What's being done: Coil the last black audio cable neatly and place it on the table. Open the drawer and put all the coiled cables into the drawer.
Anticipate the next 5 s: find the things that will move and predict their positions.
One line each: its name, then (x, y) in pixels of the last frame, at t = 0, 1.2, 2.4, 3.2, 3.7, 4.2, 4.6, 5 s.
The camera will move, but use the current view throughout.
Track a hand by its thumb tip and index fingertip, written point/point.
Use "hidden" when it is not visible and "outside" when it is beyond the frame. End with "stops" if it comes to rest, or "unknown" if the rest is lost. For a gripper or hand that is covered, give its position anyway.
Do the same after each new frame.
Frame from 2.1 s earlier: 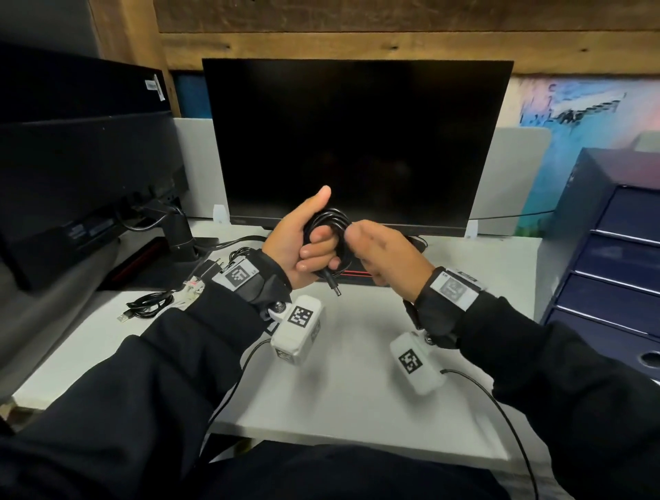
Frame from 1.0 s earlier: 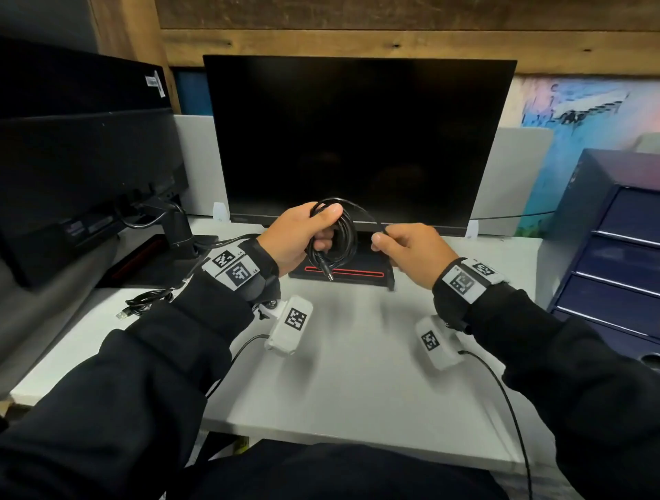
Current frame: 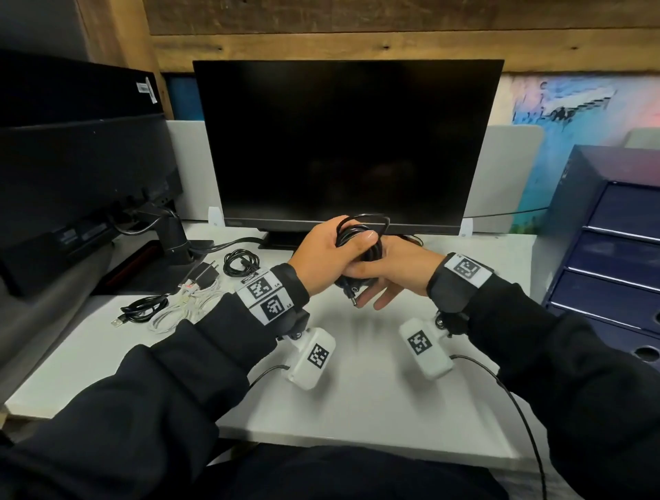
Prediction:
large black audio cable coil: (359, 258) (343, 238) (301, 216) (341, 257) (292, 258) (254, 282) (247, 288) (251, 287)
left hand: (368, 233)/(368, 236) (347, 210)/(354, 209) (303, 188)/(307, 186) (338, 218)/(342, 233) (285, 244)/(280, 248) (240, 280)/(239, 276) (224, 268)/(230, 284) (244, 245)/(248, 247)
right hand: (341, 270)/(339, 267) (360, 232)/(347, 237) (343, 239)/(356, 266) (346, 250)/(346, 259) (299, 250)/(303, 253) (260, 276)/(266, 278) (254, 276)/(266, 280) (277, 270)/(290, 270)

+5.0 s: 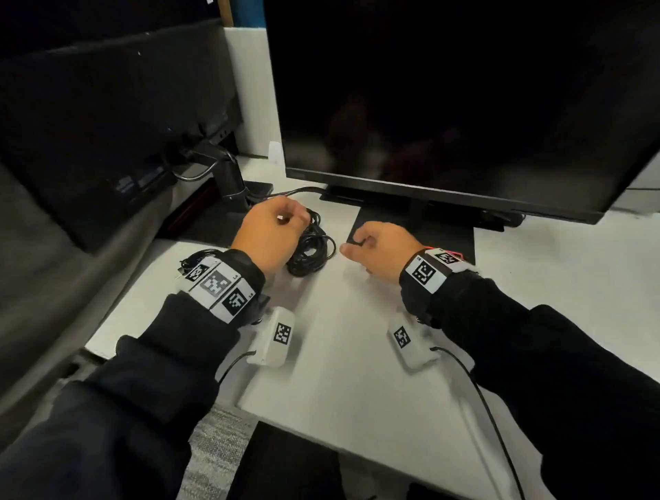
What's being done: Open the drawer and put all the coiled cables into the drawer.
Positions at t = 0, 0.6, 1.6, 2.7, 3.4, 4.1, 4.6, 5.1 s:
large black audio cable coil: (310, 254) (310, 254) (310, 254) (310, 254) (310, 254) (321, 250) (473, 166) outside
left hand: (304, 213)/(309, 217) outside outside outside (292, 236)/(282, 245) (311, 250)/(305, 253) (460, 153)/(455, 152) outside
right hand: (340, 244)/(354, 241) outside outside outside (322, 243)/(340, 237) (329, 250)/(335, 234) (492, 155)/(497, 130) unknown

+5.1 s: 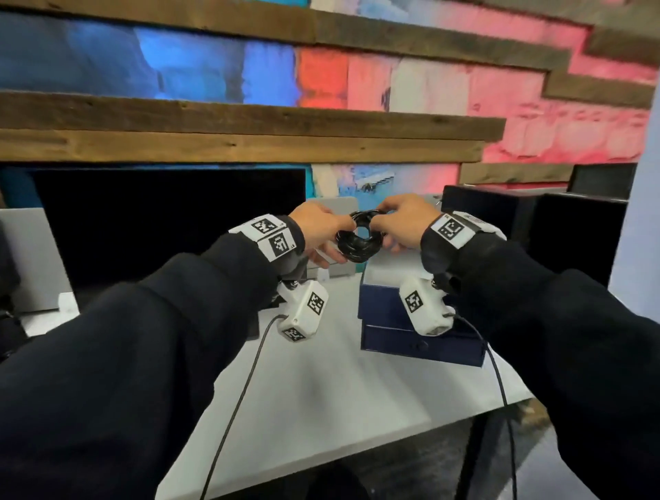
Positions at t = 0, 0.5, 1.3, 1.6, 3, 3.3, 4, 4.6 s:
large black audio cable coil: (359, 237) (386, 280) (388, 280) (394, 278) hidden hidden hidden hidden
small black cable coil: outside outside outside outside outside outside (20, 312) (350, 210)
left hand: (355, 226)/(348, 229) (394, 265)/(375, 265) (380, 272)/(378, 273) (394, 279)/(387, 283) outside outside (22, 302)/(5, 311) (339, 199)/(340, 200)
right hand: (375, 223)/(373, 219) (404, 275)/(404, 277) (396, 288)/(402, 273) (394, 286)/(401, 279) outside/(25, 394) outside (29, 308)/(38, 291) (361, 206)/(367, 196)

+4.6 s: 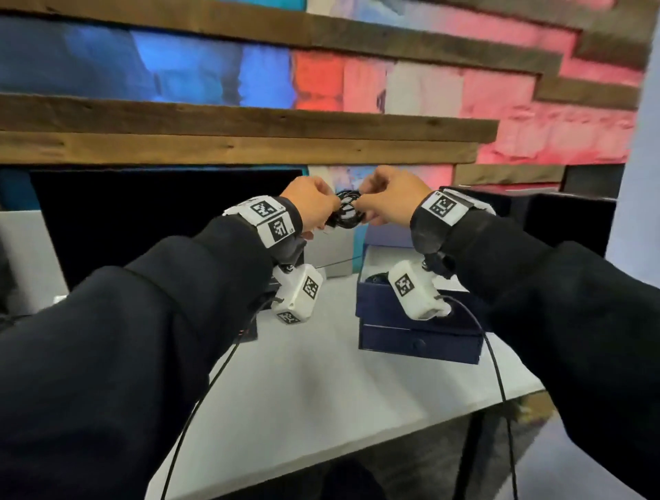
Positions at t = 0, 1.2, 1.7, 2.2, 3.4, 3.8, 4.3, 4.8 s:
small black cable coil: (346, 209) (395, 265) (393, 273) stops
white cable coil: hidden hidden hidden hidden (65, 401) (130, 301) (300, 209) (433, 252)
left hand: (336, 198)/(337, 200) (381, 250)/(386, 252) (369, 229)/(372, 229) (184, 264)/(187, 269) (16, 388)/(14, 395) (128, 315)/(123, 316) (286, 221)/(288, 216) (416, 254)/(412, 247)
right hand: (357, 205)/(363, 196) (413, 261)/(417, 265) (382, 225)/(389, 229) (186, 253)/(203, 256) (79, 378)/(86, 369) (148, 293)/(139, 281) (315, 195)/(312, 200) (451, 246)/(451, 252)

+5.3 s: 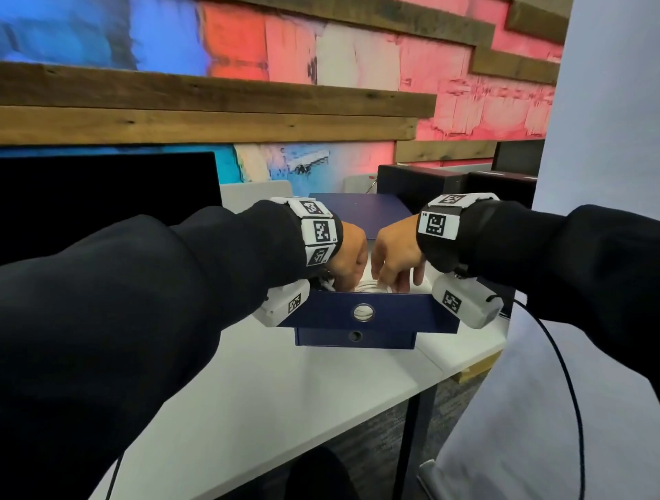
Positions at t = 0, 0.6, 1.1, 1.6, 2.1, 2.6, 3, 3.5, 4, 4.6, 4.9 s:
white cable coil: (371, 288) (367, 303) stops
white cable coil: outside outside outside outside outside outside (187, 226) (353, 229) (412, 282) (411, 290) (411, 290)
left hand: (346, 286)/(352, 282) (287, 224)/(288, 223) outside outside outside outside (169, 217)/(171, 211) (347, 221)/(347, 215) (397, 281)/(393, 276) (379, 274)/(383, 275) (313, 229)/(313, 231)
right hand: (383, 286)/(382, 282) (284, 210)/(295, 211) (9, 328)/(33, 328) outside outside outside (184, 213)/(198, 198) (363, 215)/(362, 214) (414, 273)/(411, 271) (394, 262)/(389, 257) (315, 218)/(314, 213)

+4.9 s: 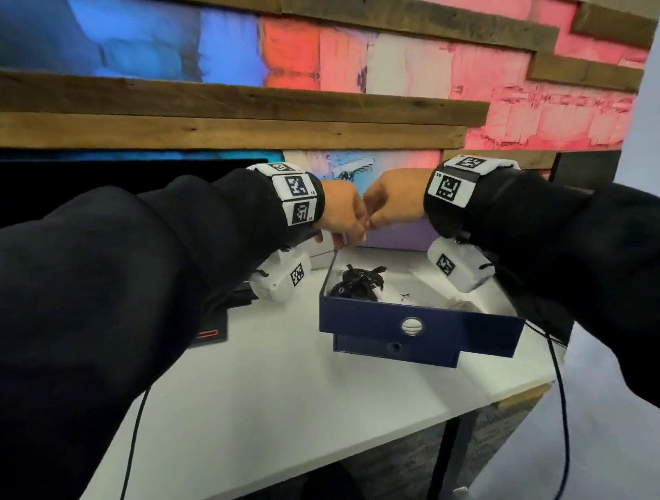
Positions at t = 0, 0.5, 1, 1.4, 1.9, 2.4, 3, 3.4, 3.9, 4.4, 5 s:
black charger with white cable: outside outside outside outside outside (7, 377) (209, 221) (352, 212) (406, 269) (403, 273) (405, 283)
left hand: (363, 238)/(363, 240) (113, 261)/(115, 267) outside outside outside outside (192, 198)/(198, 217) (345, 186)/(341, 201) (385, 265)/(381, 266) (385, 267)/(382, 269) (373, 269)/(380, 272)
right hand: (366, 227)/(364, 222) (137, 261)/(148, 260) outside/(31, 368) outside/(15, 401) outside/(7, 394) outside/(8, 376) (194, 215)/(209, 216) (350, 204)/(357, 205) (407, 265)/(411, 262) (407, 269)/(411, 268) (414, 260)/(411, 259)

